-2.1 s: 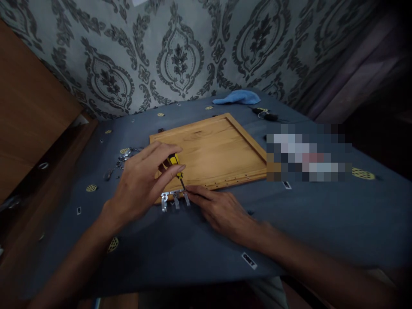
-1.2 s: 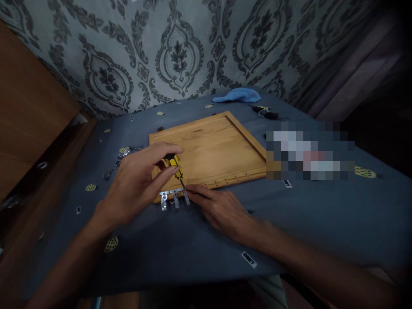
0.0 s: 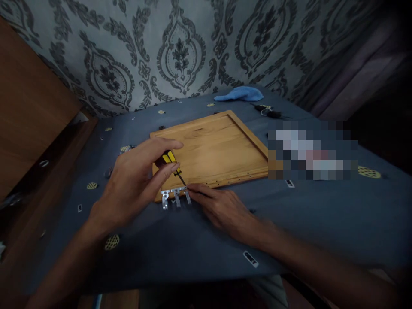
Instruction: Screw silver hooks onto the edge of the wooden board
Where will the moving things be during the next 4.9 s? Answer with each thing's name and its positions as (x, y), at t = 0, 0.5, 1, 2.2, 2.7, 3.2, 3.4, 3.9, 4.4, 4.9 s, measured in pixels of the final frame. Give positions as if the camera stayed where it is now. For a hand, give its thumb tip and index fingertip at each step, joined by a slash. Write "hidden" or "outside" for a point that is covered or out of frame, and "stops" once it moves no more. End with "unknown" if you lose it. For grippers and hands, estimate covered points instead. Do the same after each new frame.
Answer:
left hand: (176, 163)/(184, 149) (182, 165)/(188, 153) (180, 164)/(193, 154) (182, 168)/(187, 157) (179, 166)/(188, 155) (176, 166)/(184, 155) (179, 167)/(186, 158) (177, 167)/(187, 158) (182, 164)/(190, 152) (176, 168)/(191, 154)

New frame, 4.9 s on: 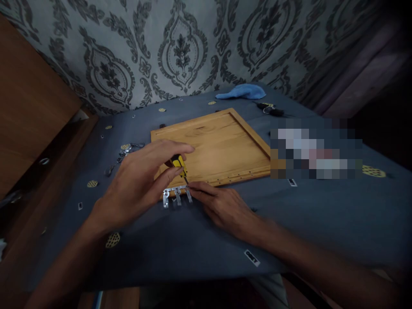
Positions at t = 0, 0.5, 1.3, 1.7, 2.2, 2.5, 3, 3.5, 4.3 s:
left hand: (178, 166)/(192, 152) (180, 165)/(191, 154) (184, 164)/(192, 152) (176, 161)/(187, 147) (184, 165)/(192, 154) (188, 165)/(194, 150) (188, 165)/(199, 153) (182, 165)/(198, 153) (185, 164)/(195, 153)

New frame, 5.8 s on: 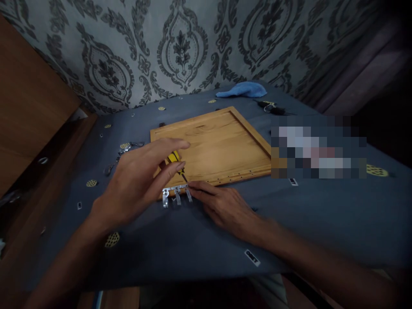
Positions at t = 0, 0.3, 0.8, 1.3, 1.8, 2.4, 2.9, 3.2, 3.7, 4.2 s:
left hand: (181, 163)/(189, 148) (178, 164)/(186, 152) (182, 165)/(189, 155) (183, 165)/(191, 154) (185, 165)/(194, 155) (190, 166)/(199, 152) (189, 164)/(198, 154) (184, 164)/(196, 154) (183, 163)/(189, 151) (188, 164)/(191, 153)

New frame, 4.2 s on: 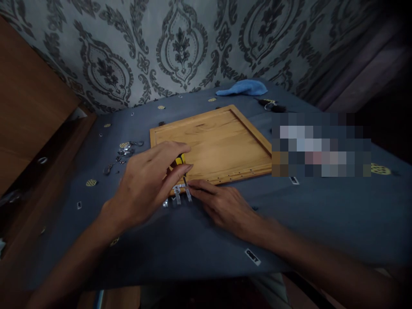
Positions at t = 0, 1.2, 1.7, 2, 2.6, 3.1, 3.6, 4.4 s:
yellow and black screwdriver: (182, 165) (187, 165) (186, 166) (186, 165) (182, 163) (176, 161) stops
left hand: (187, 163)/(191, 152) (189, 164)/(198, 153) (187, 164)/(202, 155) (186, 164)/(200, 154) (184, 163)/(195, 155) (178, 161)/(187, 148) (176, 161)/(185, 149) (178, 162)/(186, 152)

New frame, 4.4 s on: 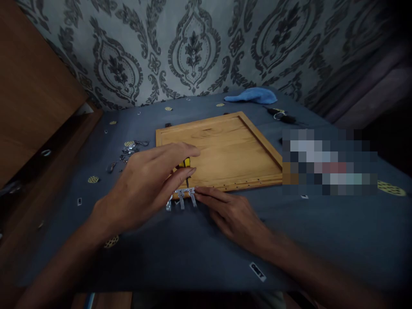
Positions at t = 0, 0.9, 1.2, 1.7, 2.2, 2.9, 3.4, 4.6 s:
yellow and black screwdriver: (187, 167) (191, 169) (193, 169) (191, 169) (188, 166) (182, 163) (181, 156) (187, 166)
left hand: (190, 167)/(199, 158) (194, 169)/(202, 162) (200, 170)/(205, 158) (193, 166)/(206, 162) (191, 166)/(202, 158) (185, 159)/(194, 151) (176, 150)/(175, 149) (143, 178)/(148, 181)
right hand: (213, 204)/(190, 196) (213, 204)/(190, 196) (212, 204)/(189, 196) (212, 204)/(190, 197) (213, 203)/(191, 196) (214, 202)/(191, 194) (215, 200)/(194, 196) (214, 198)/(200, 194)

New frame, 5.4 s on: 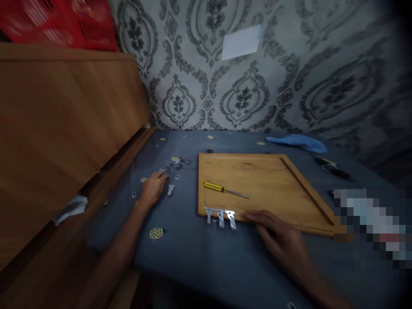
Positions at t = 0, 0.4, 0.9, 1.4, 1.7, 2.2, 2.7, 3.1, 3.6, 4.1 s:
small metal screw: hidden hidden hidden hidden (177, 174) (236, 198) hidden hidden hidden (263, 239)
right hand: (256, 221)/(243, 219) (257, 223)/(240, 219) (258, 232)/(236, 220) (260, 232)/(239, 217) (259, 233)/(236, 219) (259, 231)/(236, 221) (254, 233)/(234, 224) (255, 233)/(233, 223) (260, 216)/(244, 220) (268, 242)/(250, 254)

